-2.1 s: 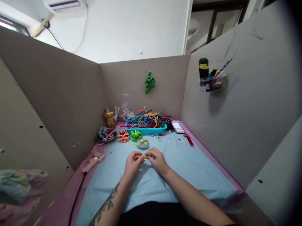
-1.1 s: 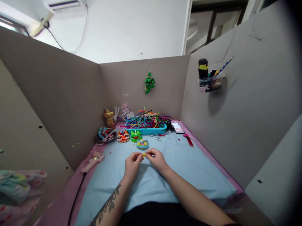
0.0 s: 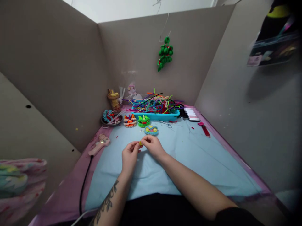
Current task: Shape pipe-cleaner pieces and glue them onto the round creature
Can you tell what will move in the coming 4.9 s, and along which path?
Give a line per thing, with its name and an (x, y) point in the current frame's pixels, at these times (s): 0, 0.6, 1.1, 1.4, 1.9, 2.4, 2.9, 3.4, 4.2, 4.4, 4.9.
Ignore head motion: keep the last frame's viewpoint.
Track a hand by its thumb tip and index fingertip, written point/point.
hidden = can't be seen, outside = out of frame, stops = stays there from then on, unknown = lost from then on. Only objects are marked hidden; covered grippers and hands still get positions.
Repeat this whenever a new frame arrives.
small yellow pipe-cleaner piece: (141, 143) (141, 145) (142, 144) (143, 140) (147, 136) stops
pink hot glue gun: (100, 144) (99, 144) (101, 139) (116, 140) (138, 155) stops
left hand: (140, 144)/(140, 144) (98, 148)/(93, 145) (101, 144)/(97, 140) (121, 149)/(118, 142) (137, 162)/(137, 160) (137, 163)/(136, 162) (137, 162)/(136, 162) (137, 161)/(135, 161) (137, 160)/(136, 161) (137, 160)/(136, 161) (138, 160)/(138, 159)
right hand: (141, 141)/(142, 143) (142, 142)/(142, 144) (144, 140)/(143, 143) (146, 138)/(145, 141) (149, 137)/(147, 138) stops

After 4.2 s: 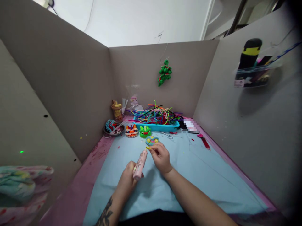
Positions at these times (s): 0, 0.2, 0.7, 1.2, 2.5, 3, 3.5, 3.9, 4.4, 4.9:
small yellow pipe-cleaner piece: (149, 148) (149, 147) (149, 147) (152, 143) (144, 152) (144, 152) (144, 152) (148, 148) (153, 133) (152, 136)
pink hot glue gun: (141, 164) (141, 164) (142, 164) (122, 153) (104, 156) stops
left hand: (140, 171)/(138, 172) (140, 171)/(139, 172) (141, 171)/(140, 170) (119, 162)/(119, 153) (143, 155)/(144, 155) (143, 155)/(144, 155) (142, 154)/(143, 153) (141, 154)/(142, 154) (149, 144)/(147, 136) (152, 146)/(148, 136)
right hand: (151, 149)/(150, 150) (151, 148)/(150, 150) (151, 147)/(151, 149) (155, 142)/(155, 145) (146, 150)/(148, 152) (145, 151)/(147, 153) (146, 150)/(148, 153) (151, 146)/(152, 148) (154, 128)/(154, 129) (150, 132)/(151, 131)

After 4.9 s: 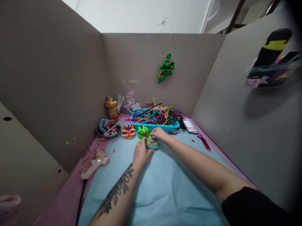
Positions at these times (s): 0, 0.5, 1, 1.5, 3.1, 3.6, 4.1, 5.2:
left hand: (152, 150)/(147, 138) (151, 148)/(147, 140) (151, 148)/(148, 139) (152, 148)/(148, 139) (151, 148)/(147, 142) (150, 148)/(147, 142) (151, 148)/(149, 141) (155, 153)/(156, 152)

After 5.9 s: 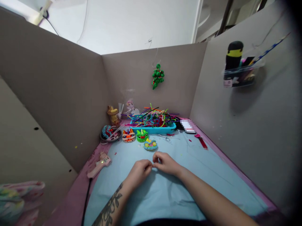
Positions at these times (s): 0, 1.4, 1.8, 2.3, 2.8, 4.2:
small yellow pipe-cleaner piece: (148, 141) (148, 141) (149, 140) (148, 139) (148, 138) (146, 134)
pink hot glue gun: (100, 165) (103, 161) (123, 161) (125, 158) (136, 146) (136, 144)
left hand: (150, 168)/(153, 171) (103, 162)/(99, 163) (114, 154)/(113, 154) (119, 162)/(120, 157) (135, 151)/(137, 145) (141, 149)/(143, 142)
right hand: (155, 166)/(154, 164) (153, 137)/(153, 139) (148, 137)/(149, 140) (149, 138)/(150, 139) (150, 137)/(150, 138) (146, 131)/(148, 134)

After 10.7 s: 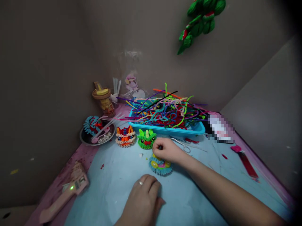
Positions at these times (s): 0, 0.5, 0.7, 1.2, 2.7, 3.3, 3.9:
left hand: (158, 200)/(161, 188) (149, 152)/(154, 150) (155, 151)/(159, 150) (155, 152)/(159, 154) (153, 155)/(159, 151) (152, 151)/(154, 157) (151, 153)/(153, 158)
right hand: (157, 151)/(157, 155) (163, 150)/(158, 149) (164, 164)/(160, 155) (163, 166)/(159, 161) stops

